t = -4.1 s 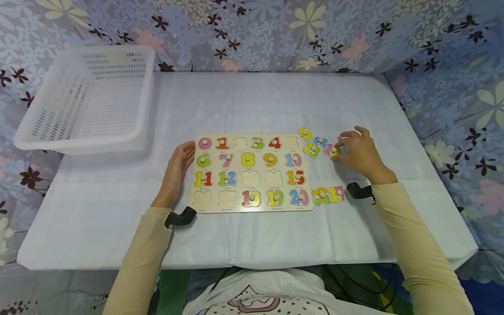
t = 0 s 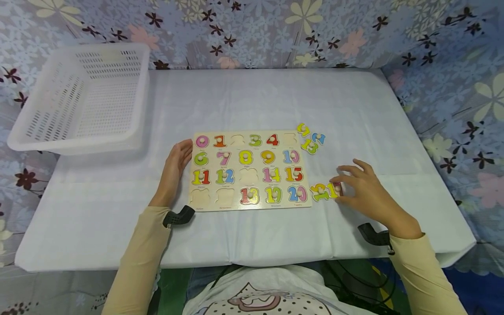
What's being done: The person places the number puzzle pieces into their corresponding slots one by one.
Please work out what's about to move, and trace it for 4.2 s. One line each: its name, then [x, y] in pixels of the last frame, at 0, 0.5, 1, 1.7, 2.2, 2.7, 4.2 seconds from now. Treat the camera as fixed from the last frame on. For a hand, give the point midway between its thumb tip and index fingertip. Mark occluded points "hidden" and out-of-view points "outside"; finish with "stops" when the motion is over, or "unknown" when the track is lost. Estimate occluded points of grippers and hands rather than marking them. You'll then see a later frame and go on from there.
yellow and pink number 17 puzzle piece: [335, 190] [338, 184] [281, 171] [229, 187] [203, 195] [221, 196] [224, 197]
right hand: [339, 191] [344, 186] [288, 173] [236, 188] [215, 195] [230, 197] [305, 152]

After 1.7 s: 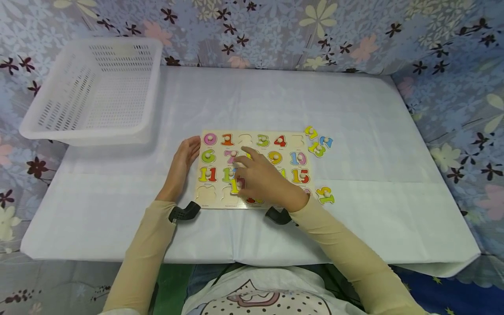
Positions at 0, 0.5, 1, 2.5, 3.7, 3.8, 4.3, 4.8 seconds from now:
yellow and pink number 17 puzzle piece: [237, 186] [210, 193] [228, 194] stops
blue number 2 puzzle piece: [326, 142] [326, 142] [326, 142] hidden [332, 139] [332, 136] [285, 150] [226, 177]
right hand: [244, 187] [223, 193] [238, 196] [314, 154] [340, 141] [340, 139] [294, 152] [237, 176]

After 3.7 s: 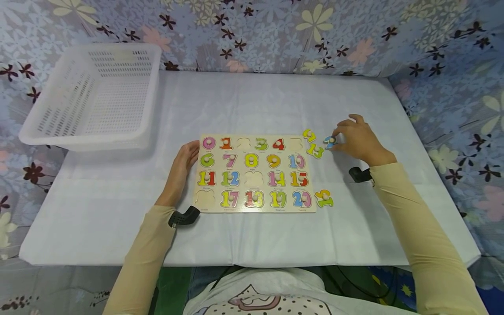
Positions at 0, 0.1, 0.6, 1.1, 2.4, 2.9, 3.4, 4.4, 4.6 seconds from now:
blue number 2 puzzle piece: [330, 142] [330, 138] [283, 153] [224, 180] [242, 142] stops
green and orange number 16 puzzle piece: [324, 199] [324, 199] [324, 199] [324, 199] [324, 199] [324, 199] [324, 199] [332, 191] [333, 190]
right hand: [338, 144] [338, 142] [292, 154] [236, 179] [252, 141] [278, 143] [321, 176] [338, 192] [340, 192]

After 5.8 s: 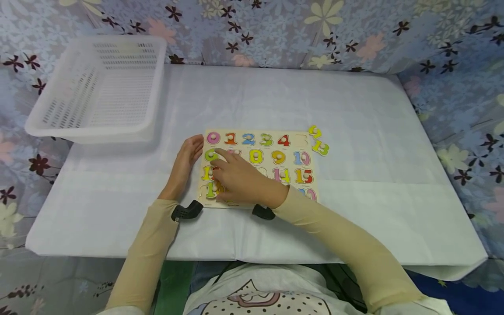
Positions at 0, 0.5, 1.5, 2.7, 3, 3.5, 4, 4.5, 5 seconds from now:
yellow and green number 13 puzzle piece: [320, 148] [320, 148] [320, 148] [321, 147] [324, 145] [266, 173] [259, 175] stops
right hand: [225, 189] [219, 193] [220, 193] [330, 152] [332, 149] [277, 173] [268, 176] [299, 150] [322, 133]

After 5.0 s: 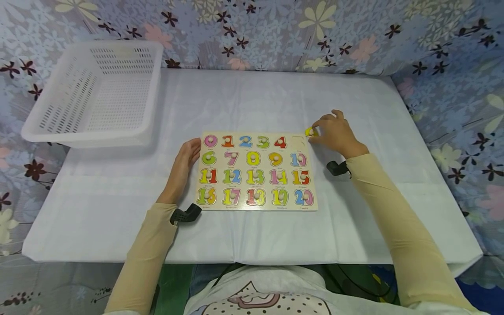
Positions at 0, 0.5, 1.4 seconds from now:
yellow number 5 puzzle piece: [310, 132] [321, 133] hidden
right hand: [318, 134] [328, 135] unknown

